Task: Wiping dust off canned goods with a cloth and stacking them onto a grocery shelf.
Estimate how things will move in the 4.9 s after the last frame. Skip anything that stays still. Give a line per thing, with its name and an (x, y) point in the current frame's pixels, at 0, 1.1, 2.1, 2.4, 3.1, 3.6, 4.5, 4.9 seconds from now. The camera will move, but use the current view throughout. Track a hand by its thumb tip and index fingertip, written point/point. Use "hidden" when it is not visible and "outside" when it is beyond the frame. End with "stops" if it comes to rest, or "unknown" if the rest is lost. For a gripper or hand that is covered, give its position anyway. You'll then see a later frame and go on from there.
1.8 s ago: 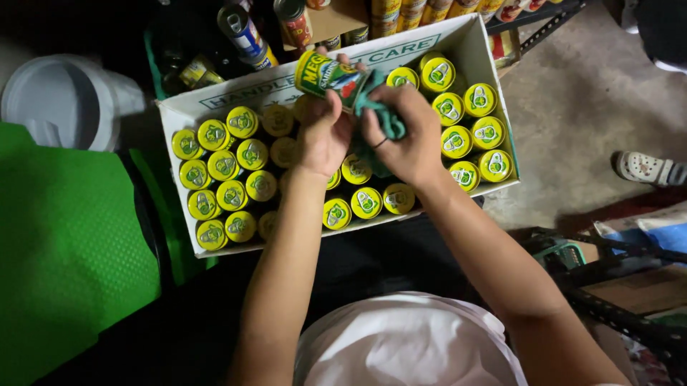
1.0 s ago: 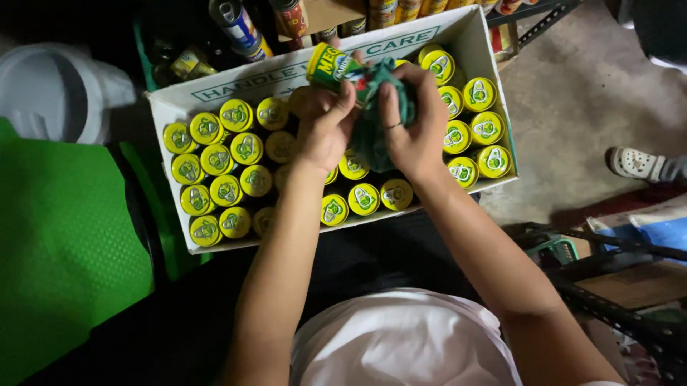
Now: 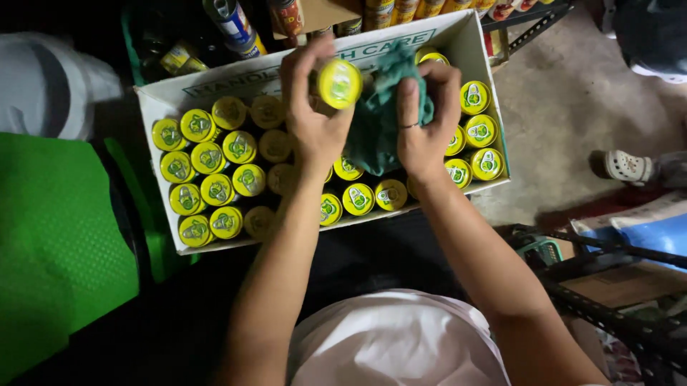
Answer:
green and yellow Mega sardine can: (338, 85) (336, 92) (324, 89) (329, 96) (329, 90) (307, 79) (280, 53) outside
teal cleaning cloth: (386, 109) (376, 117) (366, 114) (367, 116) (360, 117) (362, 132) (348, 139) (354, 101)
left hand: (355, 85)/(328, 41) (363, 97)/(364, 63) (351, 98)/(345, 60) (358, 94)/(358, 70) (362, 98)/(365, 70) (334, 94)/(283, 64) (329, 49)/(304, 13) outside
right hand: (407, 84)/(415, 76) (372, 101)/(387, 79) (358, 107)/(361, 88) (362, 104)/(368, 85) (356, 110)/(362, 93) (373, 94)/(370, 86) (324, 83)/(327, 54) outside

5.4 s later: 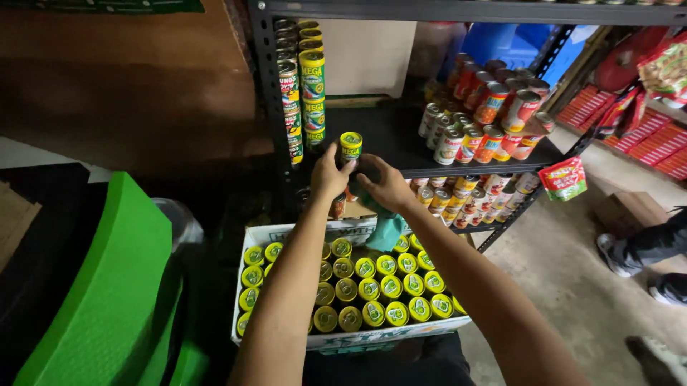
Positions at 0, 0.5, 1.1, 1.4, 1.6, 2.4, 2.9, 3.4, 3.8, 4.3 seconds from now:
green and yellow Mega sardine can: hidden hidden hidden hidden hidden (369, 215) (364, 231) (371, 239) (376, 231) (377, 230)
teal cleaning cloth: (383, 222) (389, 227) (393, 243) (393, 244) (393, 244) (393, 241) (395, 238) (384, 226) (382, 236) (387, 224)
left hand: (352, 165)/(338, 144) (337, 180)/(335, 165) (354, 249)/(354, 251) (355, 262)/(352, 260) (356, 267)/(351, 258) (368, 220)/(360, 206) (355, 217)/(371, 222) (360, 225)/(372, 230) (365, 224)/(370, 232) (368, 216)/(377, 212)
right hand: (356, 179)/(359, 157) (370, 192)/(369, 180) (394, 230)/(392, 229) (393, 232)/(391, 232) (395, 232)/(392, 233) (398, 227)/(396, 229) (400, 229)/(401, 223) (381, 224)/(386, 220) (374, 237)/(387, 242) (387, 228)/(387, 234)

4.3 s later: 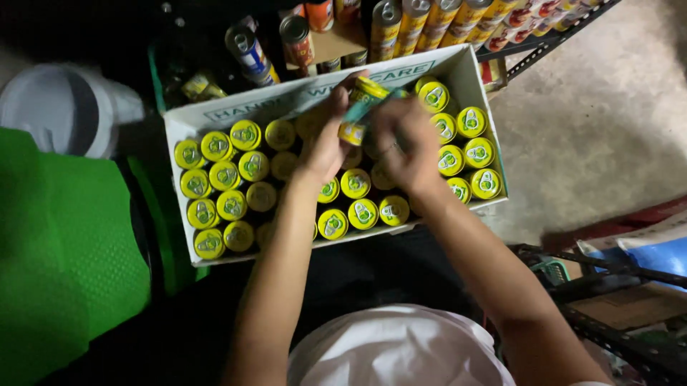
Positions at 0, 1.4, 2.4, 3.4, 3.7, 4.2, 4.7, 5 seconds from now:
green and yellow Mega sardine can: (362, 109) (362, 108) (364, 102) (357, 106) (347, 109) (345, 106) (338, 101) (343, 94)
teal cleaning cloth: (378, 116) (364, 128) (361, 131) (362, 129) (349, 144) (350, 140) (379, 122) (359, 130)
left hand: (346, 88)/(365, 72) (352, 94)/(363, 96) (354, 100)/(378, 84) (340, 98)/(348, 97) (333, 95)/(362, 81) (328, 90)/(365, 80) (316, 89)/(350, 83) (338, 97)/(365, 89)
right hand: (377, 125)/(377, 133) (356, 137)/(369, 134) (353, 138)/(367, 129) (358, 133)/(368, 119) (336, 162)/(342, 150) (335, 160)/(339, 146) (375, 113)/(390, 103) (352, 147)/(356, 127)

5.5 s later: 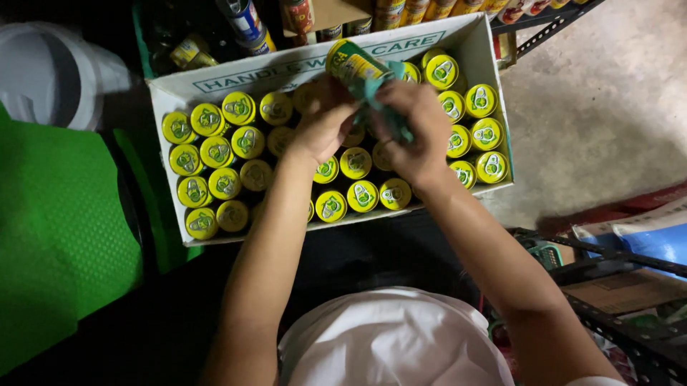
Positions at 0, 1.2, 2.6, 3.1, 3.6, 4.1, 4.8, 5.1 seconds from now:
green and yellow Mega sardine can: (357, 68) (351, 62) (337, 75) (373, 89) (374, 89) (371, 84) (376, 84) (377, 89)
teal cleaning cloth: (386, 103) (395, 90) (399, 96) (387, 104) (386, 105) (395, 100) (385, 101) (397, 94)
left hand: (358, 104)/(355, 79) (359, 83)/(364, 67) (366, 93)/(336, 31) (383, 106)/(390, 66) (383, 100)/(388, 65) (382, 101)/(379, 55) (381, 104)/(386, 64) (360, 110)/(378, 79)
right hand: (372, 119)/(380, 99) (384, 99)/(396, 78) (406, 89)/(425, 77) (379, 115)/(392, 97) (376, 123)/(385, 104) (386, 114)/(401, 97) (373, 113)/(382, 93) (389, 102)/(398, 80)

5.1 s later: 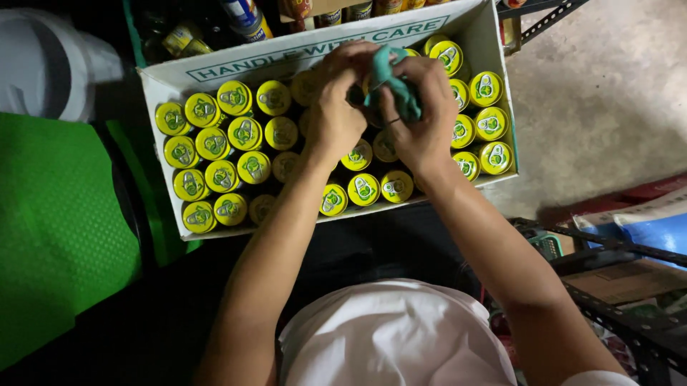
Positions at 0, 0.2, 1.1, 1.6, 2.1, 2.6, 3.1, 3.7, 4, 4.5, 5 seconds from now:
green and yellow Mega sardine can: (372, 80) (372, 77) (371, 79) (369, 87) (371, 86) (347, 71) (340, 81) (370, 68) (366, 40) outside outside
teal cleaning cloth: (393, 86) (381, 91) (387, 90) (391, 85) (393, 87) (406, 114) (386, 122) (427, 133) (435, 135) hidden hidden
left hand: (355, 102)/(373, 70) (381, 90)/(386, 52) (386, 95)/(387, 54) (377, 92)/(382, 55) (382, 90)/(386, 57) (369, 74)/(351, 32) (327, 61)/(352, 32) (382, 73)/(376, 40) (394, 47)/(366, 29) outside outside
right hand: (385, 94)/(394, 71) (370, 104)/(379, 86) (378, 100)/(387, 78) (387, 84)/(399, 67) (391, 86)/(402, 68) (465, 79)/(453, 87) (390, 93)/(395, 70) (367, 90)/(394, 71) (374, 62)/(392, 42) outside outside

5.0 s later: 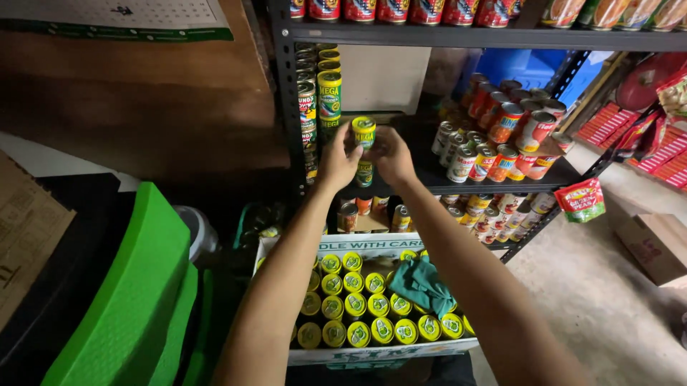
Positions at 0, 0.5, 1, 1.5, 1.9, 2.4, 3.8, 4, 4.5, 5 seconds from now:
green and yellow Mega sardine can: (364, 174) (364, 174) (353, 177) (331, 177) stops
green and yellow Mega sardine can: (364, 135) (359, 141) (352, 140) (330, 144) (324, 145) (329, 157) stops
teal cleaning cloth: (423, 284) (423, 284) (423, 284) (423, 284) (423, 284) (423, 284) (429, 243) (430, 242) (433, 240) (441, 239)
left hand: (361, 148)/(349, 122) (354, 156)/(343, 139) (347, 164)/(339, 143) (329, 193)/(321, 167) (324, 195)/(317, 170) (337, 201)/(332, 180) (399, 277)/(385, 279) (394, 280)/(383, 282) (402, 265)/(405, 267) (440, 245)/(420, 255)
right hand: (359, 153)/(370, 129) (356, 158)/(365, 142) (350, 166)/(358, 152) (327, 175)/(334, 159) (329, 180)/(332, 162) (359, 183)/(365, 164) (406, 279)/(407, 277) (408, 280)/(409, 279) (413, 281)/(414, 279) (415, 277)/(417, 276)

